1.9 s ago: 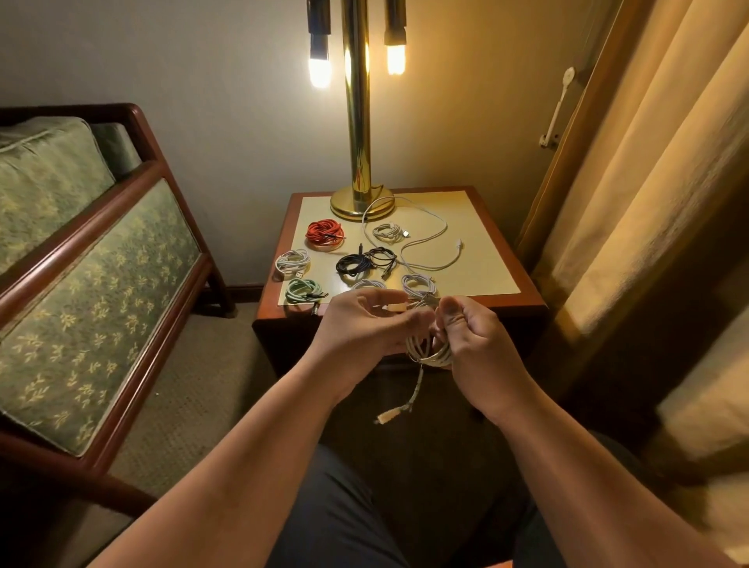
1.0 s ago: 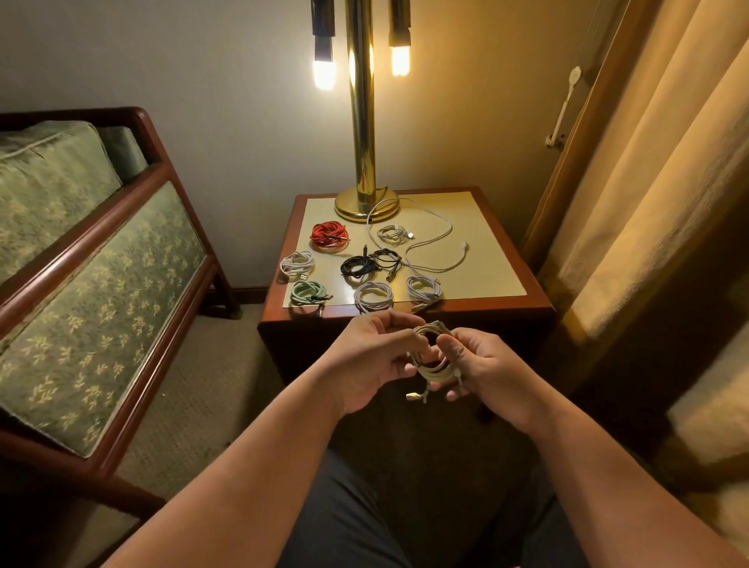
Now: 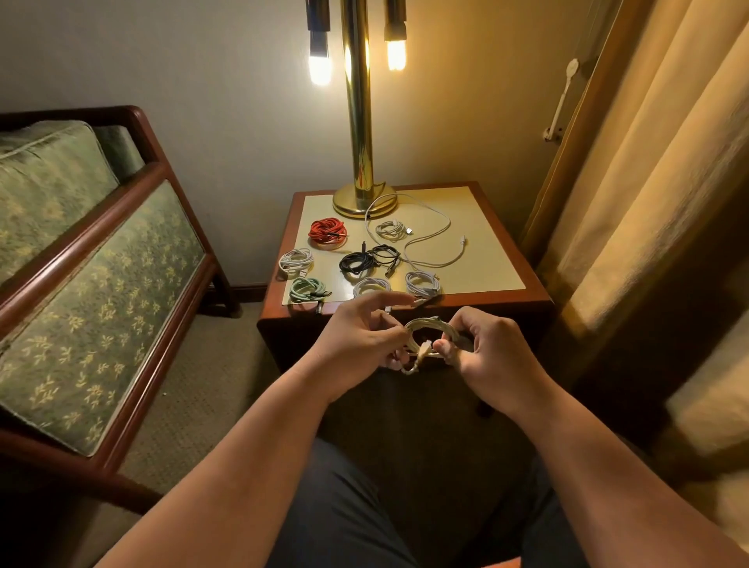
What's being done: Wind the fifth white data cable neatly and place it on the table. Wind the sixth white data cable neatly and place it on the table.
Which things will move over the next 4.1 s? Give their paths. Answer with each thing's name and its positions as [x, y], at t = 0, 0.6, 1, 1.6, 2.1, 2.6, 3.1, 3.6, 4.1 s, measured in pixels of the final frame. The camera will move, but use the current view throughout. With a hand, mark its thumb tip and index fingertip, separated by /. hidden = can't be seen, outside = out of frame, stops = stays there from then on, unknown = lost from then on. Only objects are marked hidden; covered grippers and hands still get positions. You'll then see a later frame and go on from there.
off-white data cable: [431, 341] [433, 328] [432, 329] [432, 317] [430, 323] [434, 322] [448, 341] [434, 337] [439, 257]
left hand: [408, 332]/[413, 300] [403, 316]/[403, 310] [425, 323]/[415, 319] [427, 332]/[434, 298] [398, 314]/[404, 287] [402, 319]/[408, 296] [431, 327]/[424, 318] [418, 334]/[415, 328] [427, 256]/[425, 256]
right hand: [434, 346]/[443, 342] [440, 332]/[439, 333] [436, 335]/[437, 336] [444, 316]/[440, 323] [445, 329]/[440, 347] [452, 333]/[443, 344] [471, 327]/[454, 331] [496, 309]/[490, 312] [466, 275]/[472, 253]

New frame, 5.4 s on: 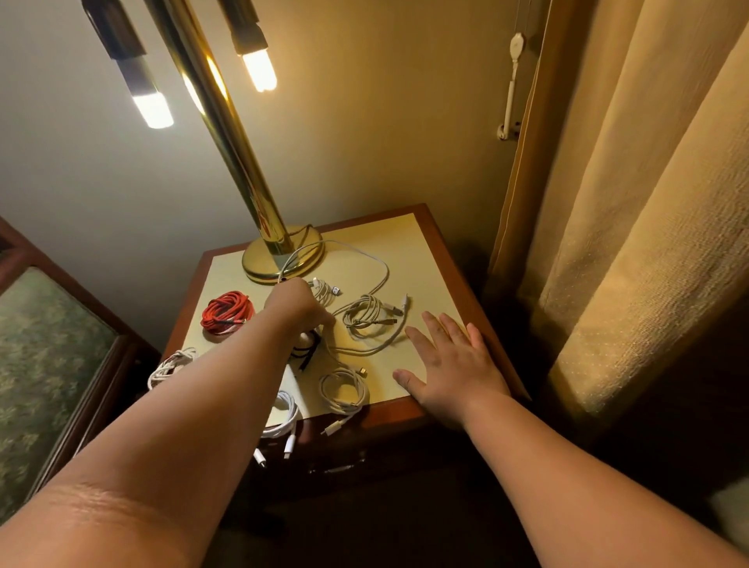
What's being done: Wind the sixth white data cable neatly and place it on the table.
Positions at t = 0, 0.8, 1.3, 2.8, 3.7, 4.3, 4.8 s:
white data cable: [357, 295] [326, 285] [283, 285] [255, 181] [257, 429] outside outside
left hand: [333, 319]/[312, 317] [294, 248]/[299, 241] [268, 242]/[277, 226] [181, 200]/[194, 209] [212, 389]/[160, 504] outside outside
right hand: [396, 364]/[409, 318] [395, 357]/[413, 320] [341, 196]/[348, 207] [293, 218]/[301, 220] [282, 519]/[329, 531] outside outside

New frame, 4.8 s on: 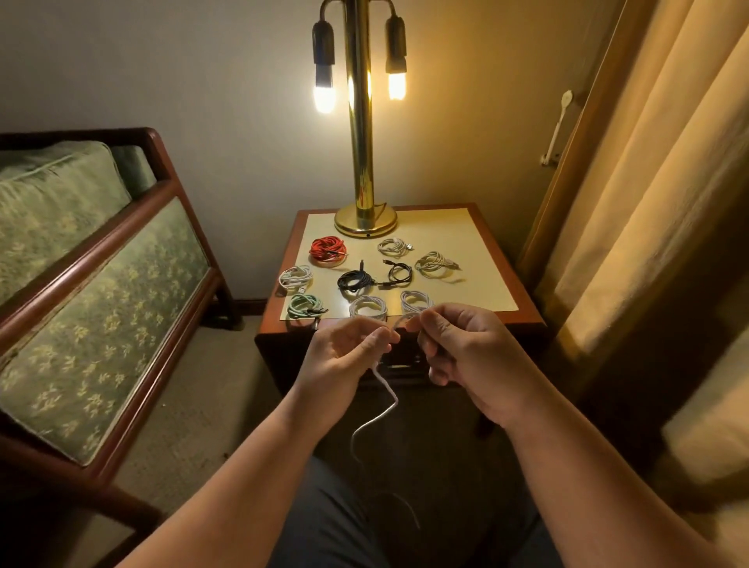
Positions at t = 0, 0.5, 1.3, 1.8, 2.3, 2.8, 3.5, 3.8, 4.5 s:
white data cable: [382, 372] [374, 394] [377, 352] [384, 357] [415, 323] [393, 351] [419, 338] [430, 324] [393, 372]
left hand: [388, 330]/[397, 336] [388, 347]/[397, 334] [368, 304]/[374, 328] [378, 317]/[382, 343] [412, 338]/[424, 366] [374, 310]/[381, 338] [403, 346]/[414, 379] [428, 353]/[436, 394] [367, 315]/[366, 342]
right hand: [423, 315]/[408, 331] [368, 348]/[356, 337] [401, 345]/[384, 338] [387, 358]/[371, 364] [422, 284]/[410, 280] [393, 333]/[375, 352] [420, 302]/[399, 311] [433, 287]/[413, 292] [390, 357]/[371, 377]

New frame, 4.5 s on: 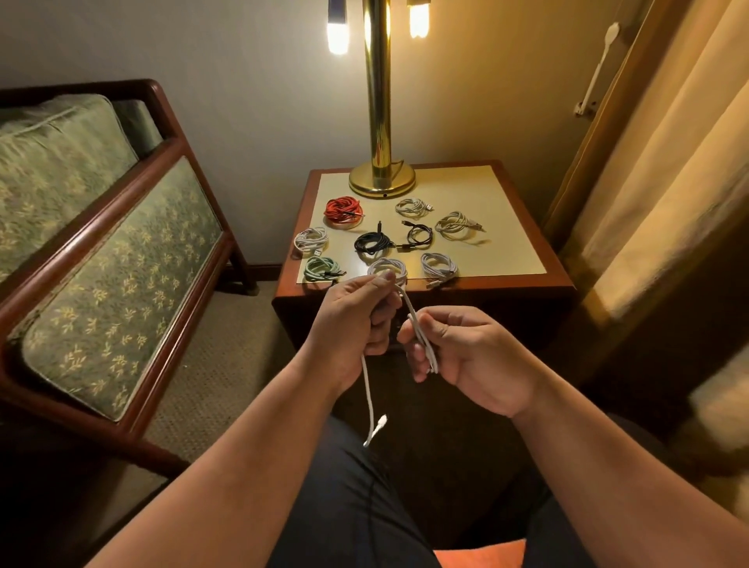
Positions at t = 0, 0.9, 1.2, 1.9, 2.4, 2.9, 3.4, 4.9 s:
white data cable: [421, 335] [461, 305] [430, 331] [422, 326] [431, 323] [433, 325] [431, 316] [438, 307]
left hand: [393, 276]/[393, 303] [453, 318]/[455, 342] [393, 278]/[404, 299] [398, 275]/[412, 294] [412, 294]/[418, 305] [431, 329]/[422, 290] [438, 335]/[433, 290] [405, 309]/[410, 314]
right hand: [418, 319]/[398, 340] [461, 274]/[441, 282] [424, 310]/[407, 333] [432, 308]/[412, 314] [438, 292]/[421, 307] [443, 305]/[427, 313] [444, 294]/[431, 308] [454, 303]/[448, 301]

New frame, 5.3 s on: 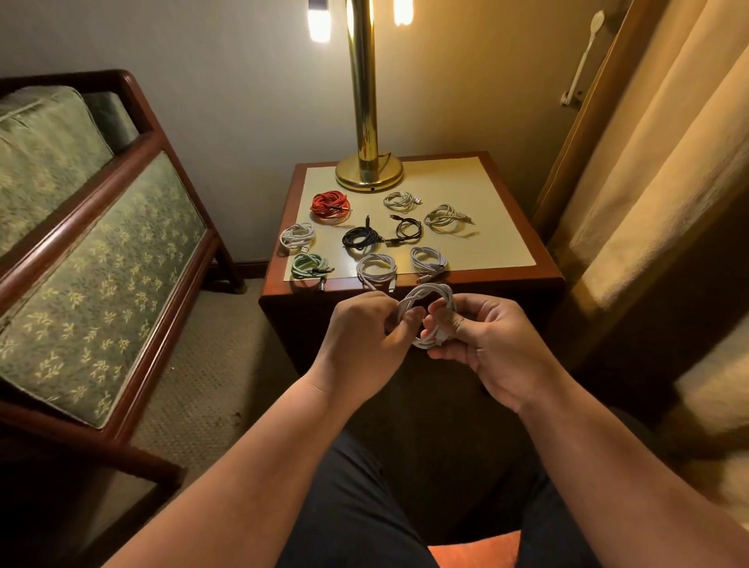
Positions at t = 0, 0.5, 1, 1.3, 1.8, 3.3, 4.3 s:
left hand: [417, 307]/[399, 331] [418, 305]/[425, 311] [427, 316]/[444, 322] [429, 333]/[427, 328] [406, 311]/[401, 310] [409, 292]/[393, 274] [413, 323]/[406, 259]
right hand: [438, 308]/[425, 305] [446, 311]/[433, 308] [445, 324]/[429, 322] [436, 326]/[424, 321] [437, 321]/[431, 316] [427, 310]/[423, 311] [436, 306]/[429, 314]

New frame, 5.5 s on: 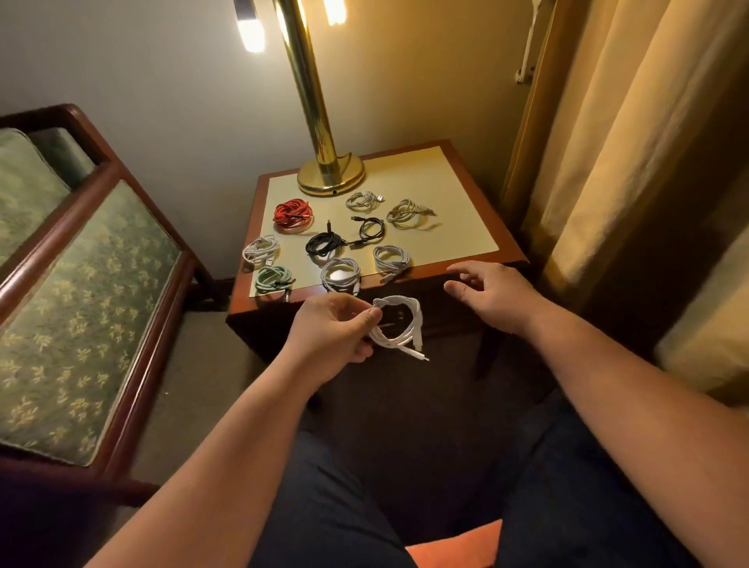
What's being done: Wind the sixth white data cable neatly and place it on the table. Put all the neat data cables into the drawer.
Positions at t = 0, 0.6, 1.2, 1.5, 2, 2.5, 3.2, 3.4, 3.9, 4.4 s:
white data cable: [396, 324] [410, 241] [415, 238] stops
wooden drawer: [385, 319] [385, 319] [385, 319] [385, 319] [385, 319] [385, 319] [380, 321] [381, 321] [386, 355] [387, 352]
left hand: [379, 308]/[377, 313] [399, 225]/[395, 237] [409, 215]/[404, 222] [410, 220]/[403, 221] [413, 311]/[417, 312] [390, 338]/[372, 332] [388, 333]/[382, 330] [385, 337]/[382, 333] [382, 378]/[371, 373] [342, 346]/[319, 331]
right hand: [445, 282]/[446, 269] [437, 237]/[443, 214] [430, 237]/[438, 208] [431, 238]/[437, 208] [430, 238]/[439, 211] [432, 244]/[445, 218] [434, 243]/[446, 216] [433, 243]/[445, 217] [448, 265]/[459, 260] [425, 321]/[450, 323]

